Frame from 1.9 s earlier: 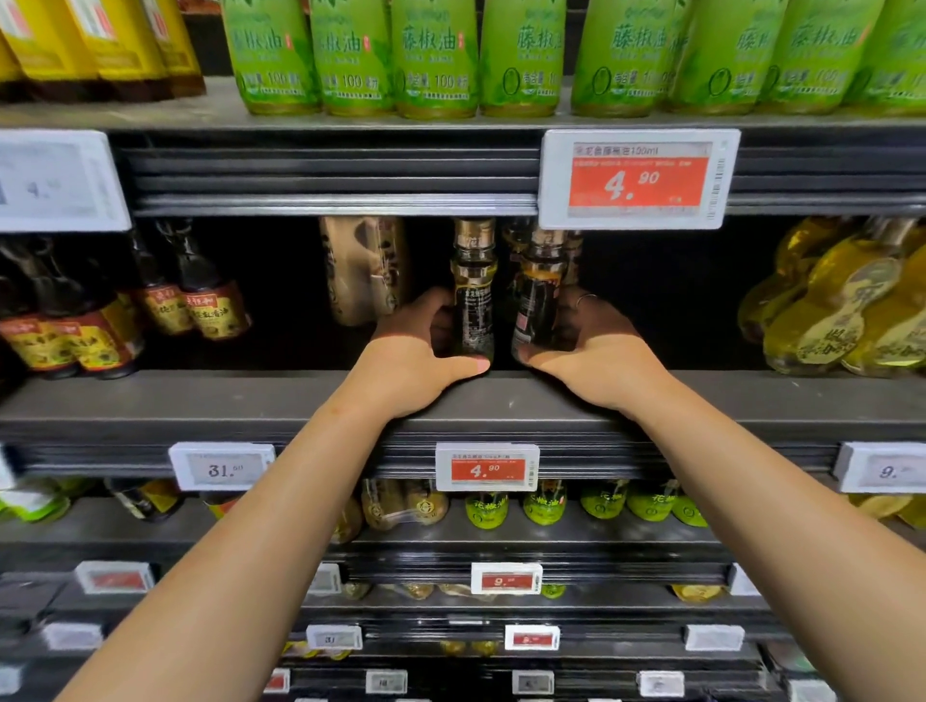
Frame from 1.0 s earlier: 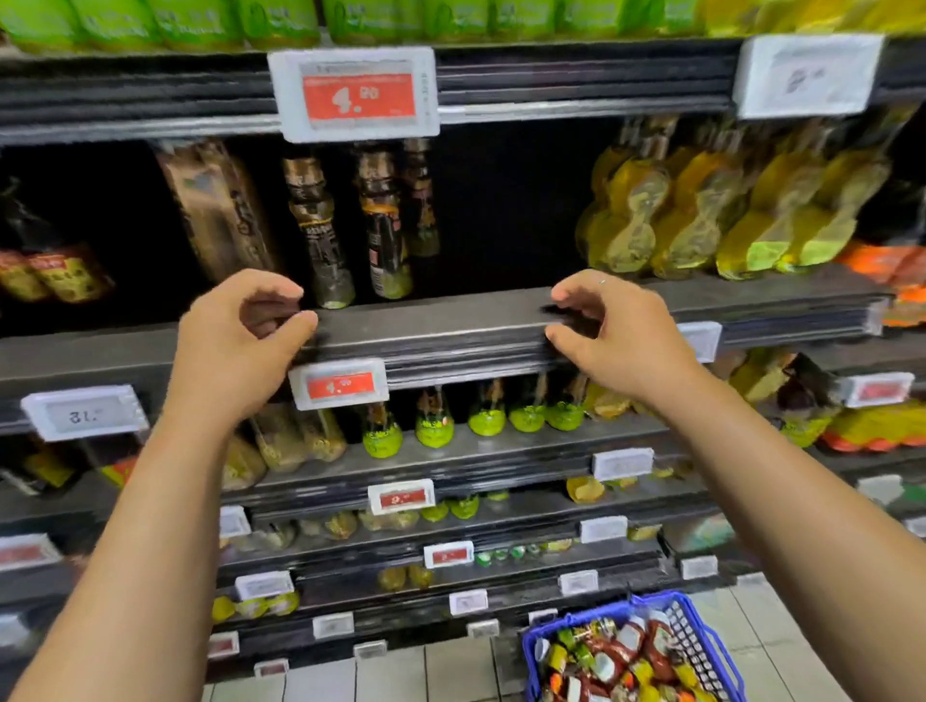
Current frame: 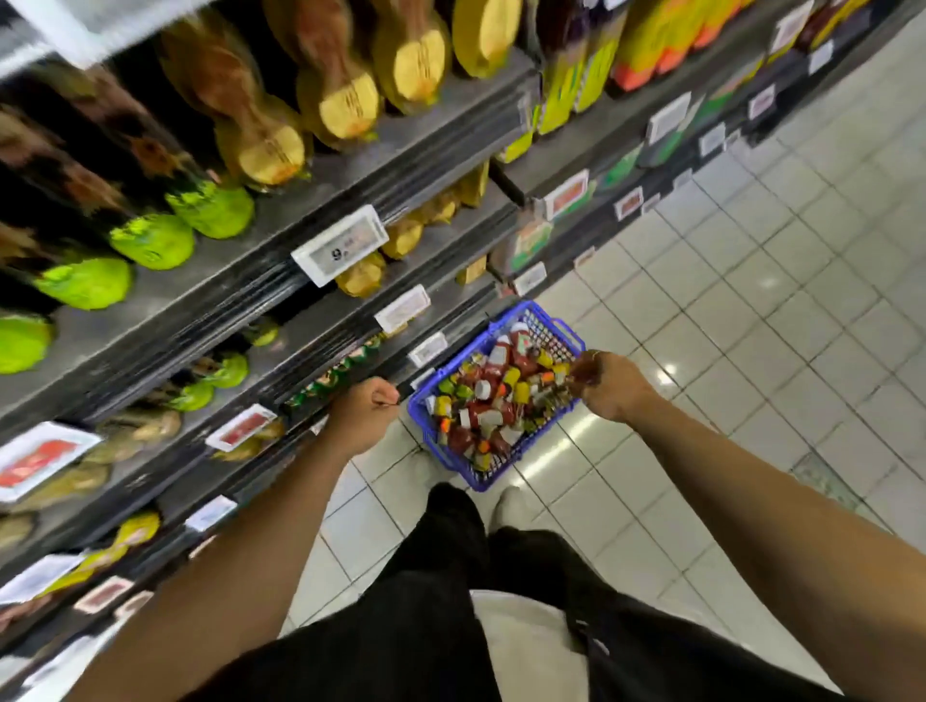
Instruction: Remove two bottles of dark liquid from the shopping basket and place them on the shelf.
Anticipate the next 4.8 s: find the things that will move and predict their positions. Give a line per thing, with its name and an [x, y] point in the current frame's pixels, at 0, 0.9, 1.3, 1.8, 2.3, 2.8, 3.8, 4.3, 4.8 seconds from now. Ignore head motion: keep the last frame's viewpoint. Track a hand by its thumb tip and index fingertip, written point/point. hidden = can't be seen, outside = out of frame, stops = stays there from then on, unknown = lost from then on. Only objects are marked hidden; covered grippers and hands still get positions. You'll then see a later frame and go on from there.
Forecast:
small gold-capped dark bottle: hidden [476, 364] [476, 364] [477, 365] [478, 365] [519, 346] [357, 480] hidden hidden
small gold-capped dark bottle: hidden [546, 398] [546, 398] [546, 397] [544, 397] [581, 359] [563, 237] hidden hidden
left hand: [392, 416]/[393, 408] [499, 445]/[492, 438] [466, 394]/[462, 373] [471, 370]/[477, 351] [474, 376]/[481, 354] [525, 350]/[511, 325] [233, 332]/[293, 317] unknown
right hand: [571, 391]/[572, 384] [559, 438]/[559, 431] [542, 415]/[542, 393] [548, 417]/[543, 402] [537, 408]/[542, 388] [580, 358]/[577, 342] [582, 139]/[444, 248] unknown

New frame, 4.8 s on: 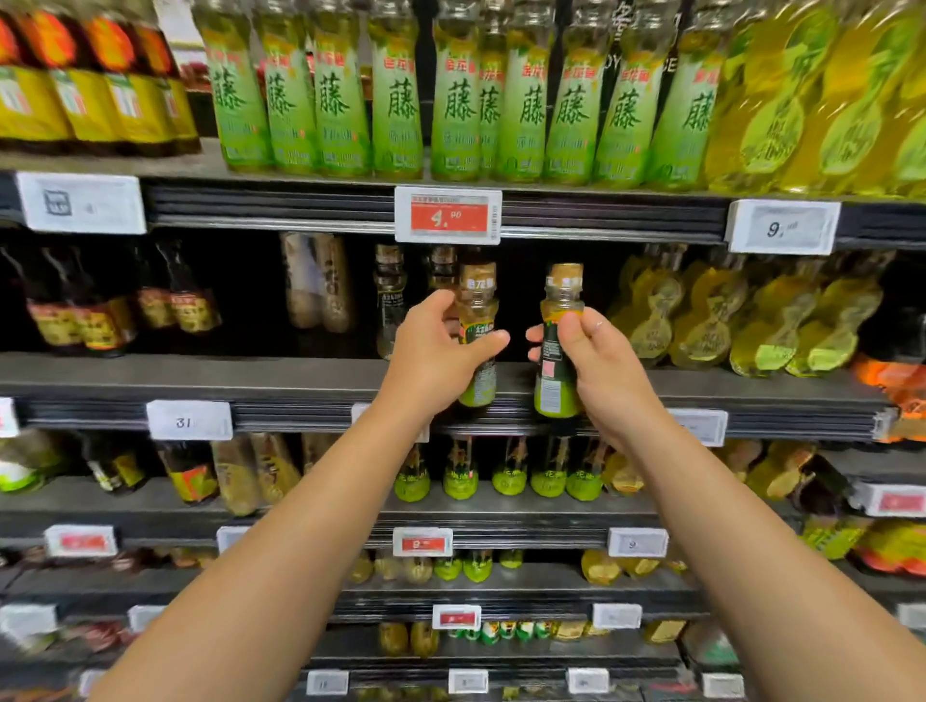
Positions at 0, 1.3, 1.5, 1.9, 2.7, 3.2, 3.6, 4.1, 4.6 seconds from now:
small gold-capped dark bottle: [441, 271] [441, 271] [441, 271] [441, 271] [437, 294] [444, 292] [427, 290] [429, 292] [419, 296]
small gold-capped dark bottle: [476, 336] [488, 301] [488, 303] [483, 298] stops
small gold-capped dark bottle: [558, 340] [541, 306] stops
left hand: [507, 333]/[484, 309] [497, 339]/[465, 327] [497, 343]/[467, 335] [475, 352]/[457, 328] [391, 347]/[372, 312] [390, 346]/[365, 309] [382, 342]/[373, 309] [380, 341]/[363, 306] [380, 336]/[365, 305]
right hand: [562, 315]/[541, 326] [525, 342]/[547, 307] [524, 342]/[548, 309] [540, 363]/[572, 340] [413, 340]/[437, 332] [410, 330]/[464, 301] [403, 325]/[457, 284] [417, 324]/[450, 301] [416, 329]/[437, 296]

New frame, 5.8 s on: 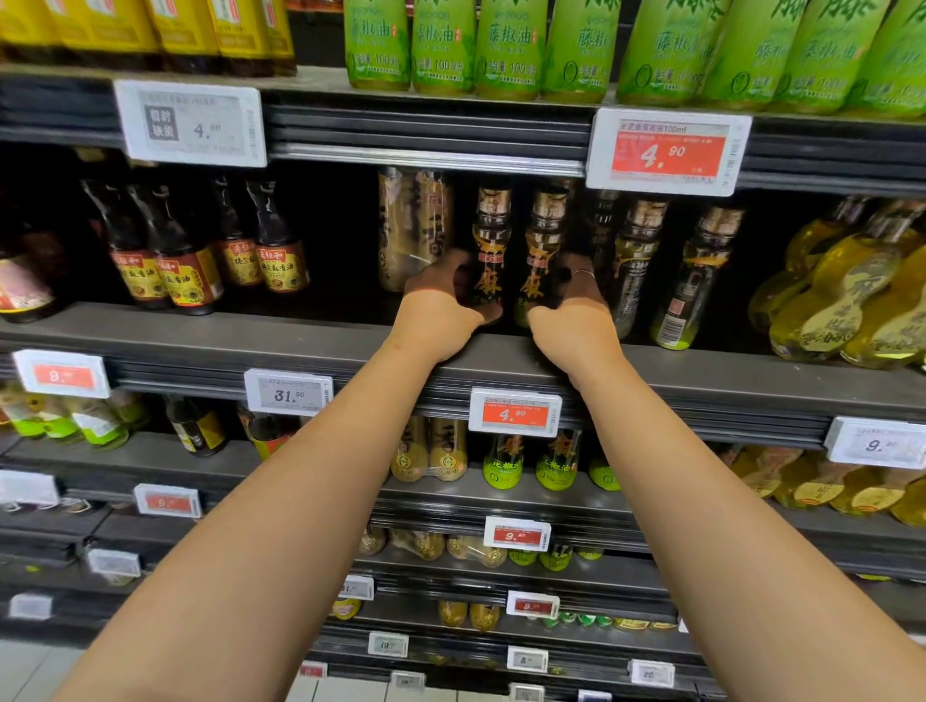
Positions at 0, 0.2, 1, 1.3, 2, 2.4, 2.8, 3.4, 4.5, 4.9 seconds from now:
small gold-capped dark bottle: [632, 269] [632, 269] [632, 269] [632, 269] [625, 267] [620, 269] [620, 268] [616, 272] [618, 270] [585, 264]
small gold-capped dark bottle: [694, 279] [694, 279] [694, 279] [694, 279] [692, 276] [694, 277] [695, 277] [692, 278] [672, 274] [666, 274]
left hand: [498, 311]/[470, 262] [500, 315]/[473, 263] [495, 316]/[468, 262] [492, 301]/[464, 267] [659, 317]/[583, 266] [638, 317]/[591, 281] [650, 317]/[596, 275] [633, 314]/[598, 277] [626, 316]/[592, 270] [518, 302]/[473, 301]
right hand: [530, 306]/[567, 259] [520, 304]/[556, 259] [514, 305]/[558, 256] [563, 333]/[587, 297] [657, 312]/[704, 289] [663, 307]/[689, 303] [660, 310]/[691, 293] [662, 312]/[694, 284] [656, 316]/[670, 280] [646, 319]/[668, 280]

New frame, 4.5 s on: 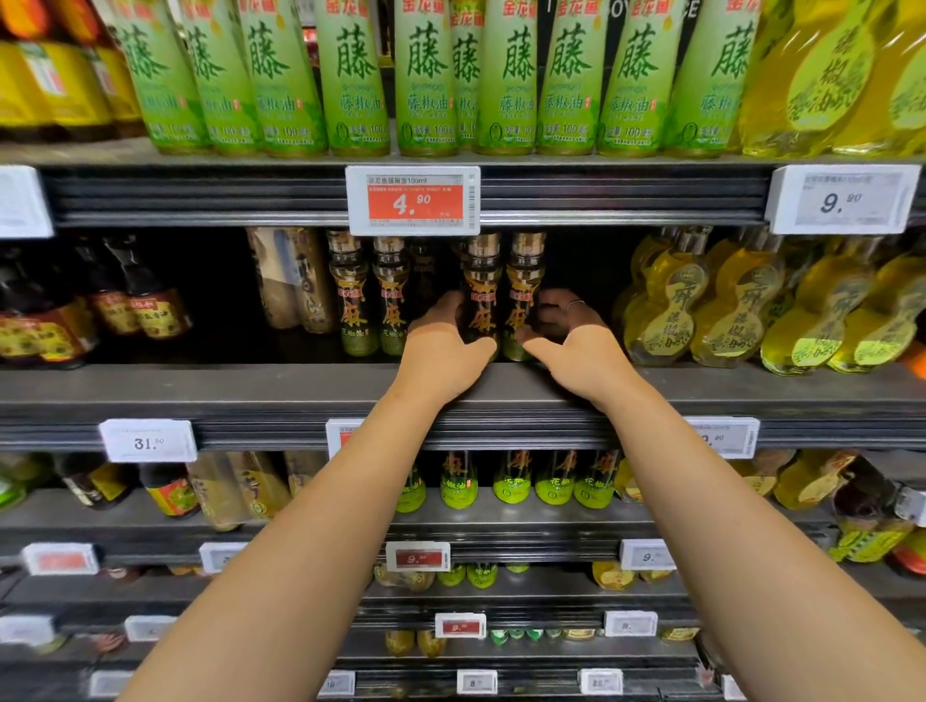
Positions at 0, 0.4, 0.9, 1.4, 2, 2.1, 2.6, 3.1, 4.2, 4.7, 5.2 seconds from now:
small gold-capped dark bottle: [482, 294] [439, 280] stops
small gold-capped dark bottle: [522, 295] [521, 295] [484, 296] [486, 292] stops
left hand: [487, 337]/[459, 295] [379, 332]/[337, 335] [383, 332]/[343, 330] [363, 337]/[326, 285] [364, 329]/[339, 346] [359, 332]/[340, 332] [528, 402]/[539, 379] outside outside outside outside
right hand: [515, 334]/[531, 299] [509, 338]/[533, 299] [473, 336]/[498, 298] [476, 328]/[501, 290] [495, 340]/[515, 310] [529, 353]/[542, 328] [848, 537]/[865, 520] outside outside unknown

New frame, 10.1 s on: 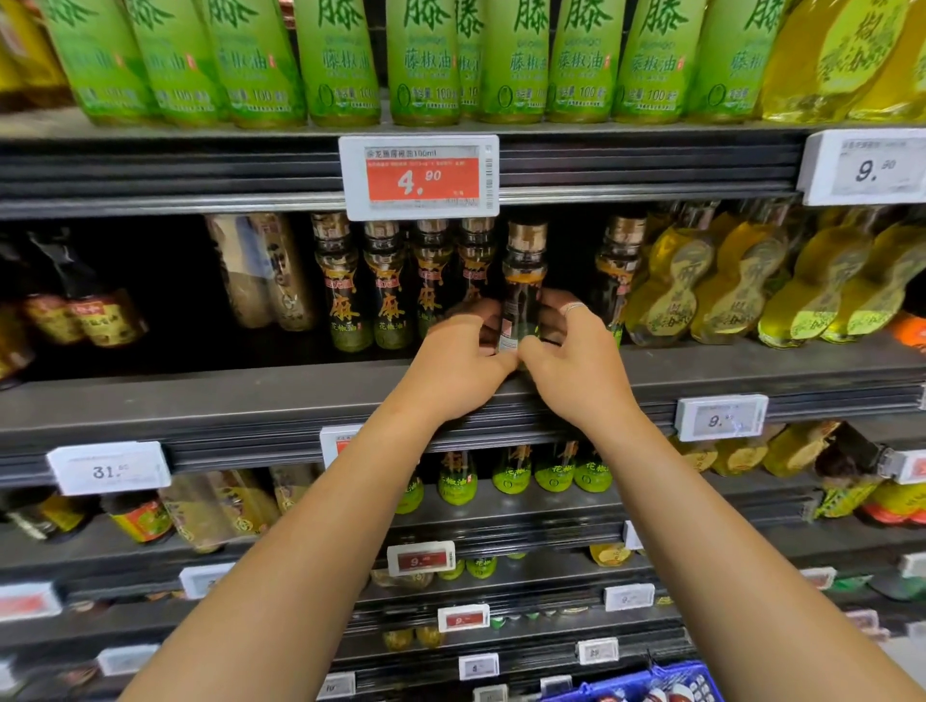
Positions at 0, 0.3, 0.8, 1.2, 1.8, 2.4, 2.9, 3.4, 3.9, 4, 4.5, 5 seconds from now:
small gold-capped dark bottle: [613, 278] [613, 278] [613, 278] [613, 278] [608, 283] [570, 272] [563, 272] [562, 272] [560, 276] [560, 276] [560, 276] hidden
left hand: [521, 348]/[507, 337] [523, 353]/[493, 339] [502, 341]/[484, 325] [503, 339]/[489, 325] [596, 335]/[573, 343] [353, 325]/[319, 353] [364, 337]/[328, 376] [355, 333]/[324, 364] [354, 337]/[340, 333] [367, 343]/[356, 336] [541, 577]/[545, 567] outside
right hand: [526, 341]/[528, 321] [501, 338]/[534, 322] [515, 315]/[554, 273] [520, 319]/[550, 282] [608, 325]/[626, 327] [548, 312]/[588, 277] [544, 319]/[581, 274] [557, 332]/[587, 347] [586, 371]/[592, 347] [606, 382]/[611, 357] [789, 620]/[780, 605] outside

